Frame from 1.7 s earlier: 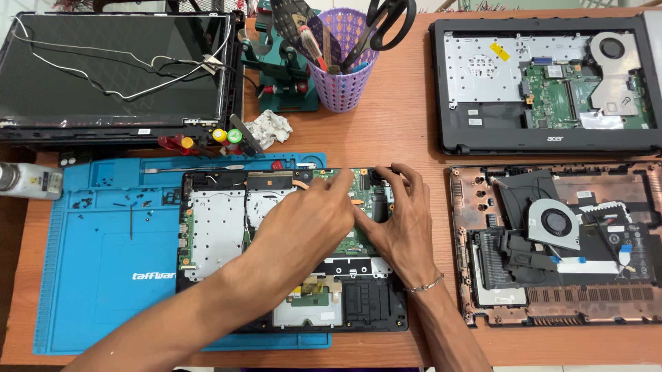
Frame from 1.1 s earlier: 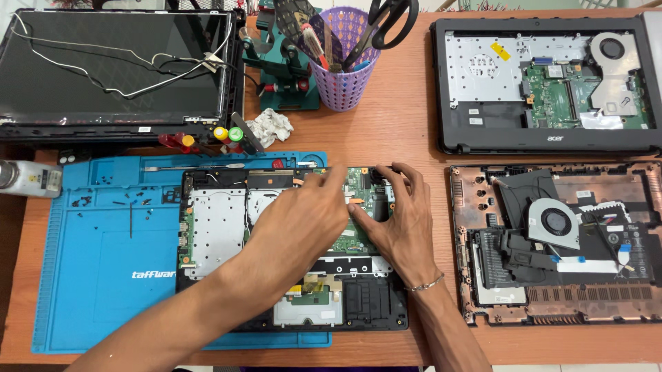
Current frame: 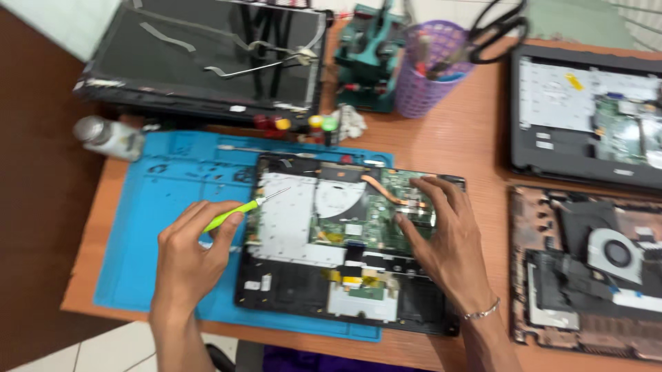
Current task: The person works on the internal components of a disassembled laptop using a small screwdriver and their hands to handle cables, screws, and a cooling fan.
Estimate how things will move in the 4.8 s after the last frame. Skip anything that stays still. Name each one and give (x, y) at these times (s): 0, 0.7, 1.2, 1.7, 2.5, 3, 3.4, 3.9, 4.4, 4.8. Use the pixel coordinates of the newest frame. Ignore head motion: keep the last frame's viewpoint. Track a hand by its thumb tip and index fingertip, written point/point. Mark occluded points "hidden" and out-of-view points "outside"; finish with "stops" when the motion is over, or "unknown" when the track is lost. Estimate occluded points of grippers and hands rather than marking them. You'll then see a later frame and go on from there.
small lime-green screwdriver: (240, 210) (176, 237) (173, 205) (176, 201) (177, 202) (181, 200) stops
left hand: (239, 216)/(236, 205) (172, 243)/(173, 238) (169, 212)/(170, 206) (171, 208)/(170, 202) (171, 208)/(170, 202) (177, 209)/(173, 198) stops
right hand: (399, 219)/(415, 180) (250, 223)/(251, 200) (232, 196)/(232, 177) (233, 195)/(228, 180) (233, 197)/(227, 177) (233, 196)/(223, 175) (235, 195)/(228, 178) (235, 190)/(232, 175) (234, 188)/(229, 173) (229, 187)/(226, 172)

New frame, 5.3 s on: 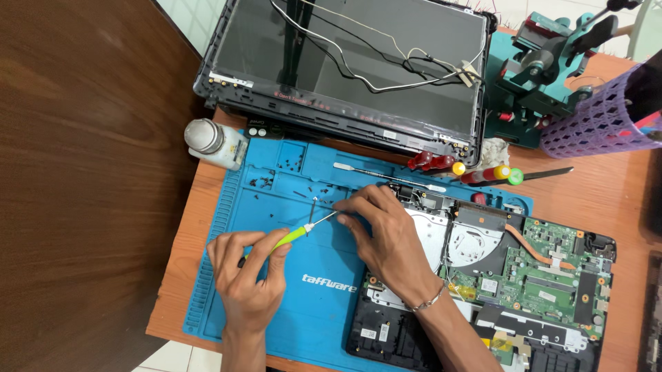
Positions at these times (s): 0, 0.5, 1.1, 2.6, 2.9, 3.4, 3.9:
small lime-green screwdriver: (298, 234) (299, 237) (330, 264) (605, 305) (625, 300) (625, 293) hidden
left hand: (292, 242)/(284, 229) (292, 244)/(283, 233) (319, 270)/(313, 261) (600, 313)/(585, 304) (622, 307)/(613, 298) (613, 302)/(619, 297) (638, 306)/(634, 300)
right hand: (338, 221)/(337, 208) (340, 222)/(346, 215) (381, 256)/(385, 243) (601, 301)/(629, 273) (598, 301)/(629, 267) stops

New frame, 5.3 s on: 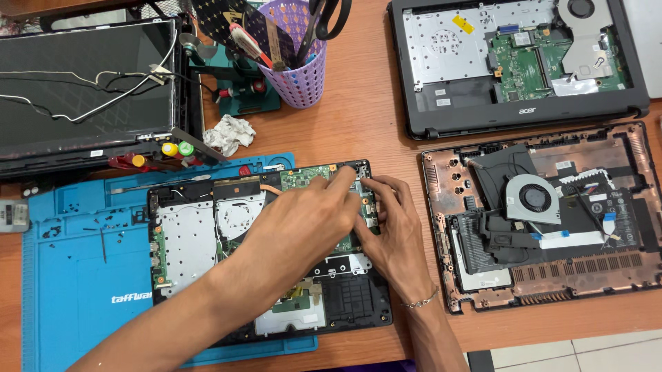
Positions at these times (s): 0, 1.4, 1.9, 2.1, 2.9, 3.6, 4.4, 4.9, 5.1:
left hand: (321, 214)/(328, 203) (313, 211)/(316, 196) (324, 215)/(333, 199) (311, 213)/(319, 196) (312, 217)/(322, 197) (322, 216)/(328, 199) (259, 215)/(269, 204) stops
right hand: (353, 217)/(362, 179) (353, 216)/(362, 178) (355, 216)/(363, 179) (355, 217)/(364, 179) (356, 217)/(364, 180) (356, 218)/(362, 179) (340, 222)/(343, 201) (336, 224)/(339, 209) (334, 224)/(340, 203)

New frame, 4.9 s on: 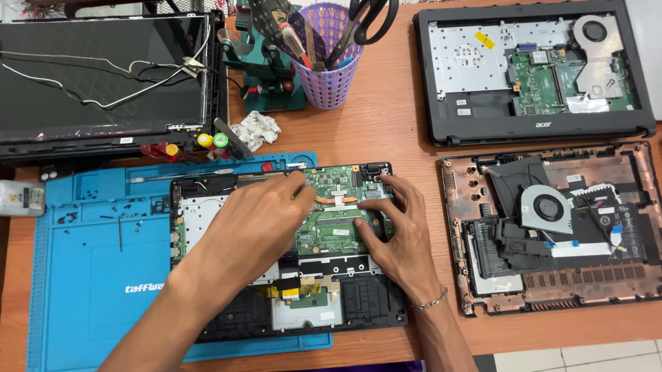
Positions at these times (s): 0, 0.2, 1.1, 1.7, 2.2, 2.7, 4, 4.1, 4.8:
left hand: (285, 210)/(298, 203) (287, 212)/(300, 204) (301, 220)/(313, 205) (311, 209)/(320, 197) (330, 208)/(345, 192) (347, 214)/(372, 187) (358, 215)/(369, 197) (350, 209)/(372, 186) (240, 232)/(236, 225)
right hand: (356, 223)/(360, 208) (356, 223)/(362, 202) (356, 223)/(368, 192) (358, 222)/(372, 189) (359, 222)/(374, 187) (363, 222)/(376, 187) (363, 223)/(381, 186) (362, 222)/(380, 189) (357, 225)/(359, 201)

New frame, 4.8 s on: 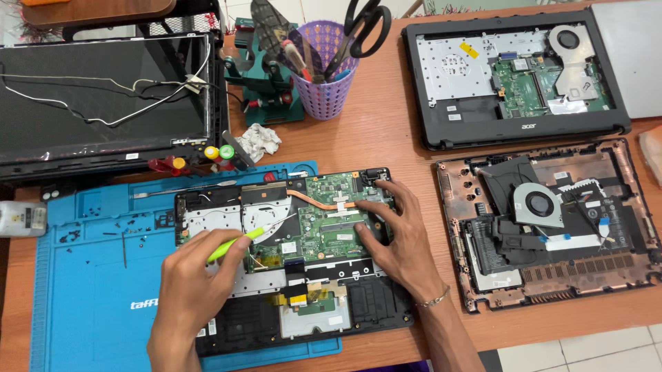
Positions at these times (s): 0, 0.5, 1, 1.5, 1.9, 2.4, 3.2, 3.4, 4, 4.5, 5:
small lime-green screwdriver: (246, 239) (193, 275) (164, 287) (126, 306) (112, 310) (105, 301) (103, 301) (107, 303) (108, 319) (119, 313) (108, 309)
left hand: (245, 240)/(241, 234) (189, 279)/(185, 272) (156, 294)/(154, 289) (121, 314)/(119, 313) (104, 320)/(106, 316) (97, 310)/(99, 309) (95, 311)/(94, 309) (99, 313)/(98, 310) (100, 329)/(93, 324) (113, 322)/(102, 319) (98, 318)/(93, 315)
right hand: (356, 229)/(358, 206) (358, 234)/(340, 207) (337, 241)/(330, 210) (253, 257)/(263, 257) (183, 274)/(180, 260) (150, 263)/(141, 254) (148, 256)/(142, 251) (148, 258)/(141, 253) (152, 268)/(153, 267) (168, 272)/(169, 272) (166, 271)/(167, 266)

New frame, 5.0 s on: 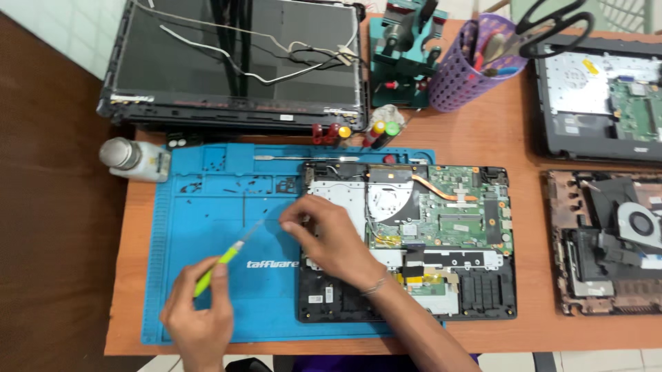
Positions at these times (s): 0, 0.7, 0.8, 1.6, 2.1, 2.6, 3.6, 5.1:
small lime-green screwdriver: (228, 256) (221, 249) (221, 248) (457, 215) (487, 203) (492, 201) hidden hidden
left hand: (220, 264)/(213, 260) (216, 258)/(210, 257) (217, 257)/(210, 256) (446, 224)/(440, 216) (483, 211)/(479, 201) (481, 208)/(481, 206) (515, 215)/(535, 200) (487, 203)/(495, 193)
right hand: (288, 229)/(288, 223) (287, 227)/(273, 213) (283, 226)/(270, 210) (483, 220)/(489, 203) (480, 222)/(488, 202) (483, 223)/(491, 201) (496, 218)/(503, 194) (495, 218)/(502, 194)

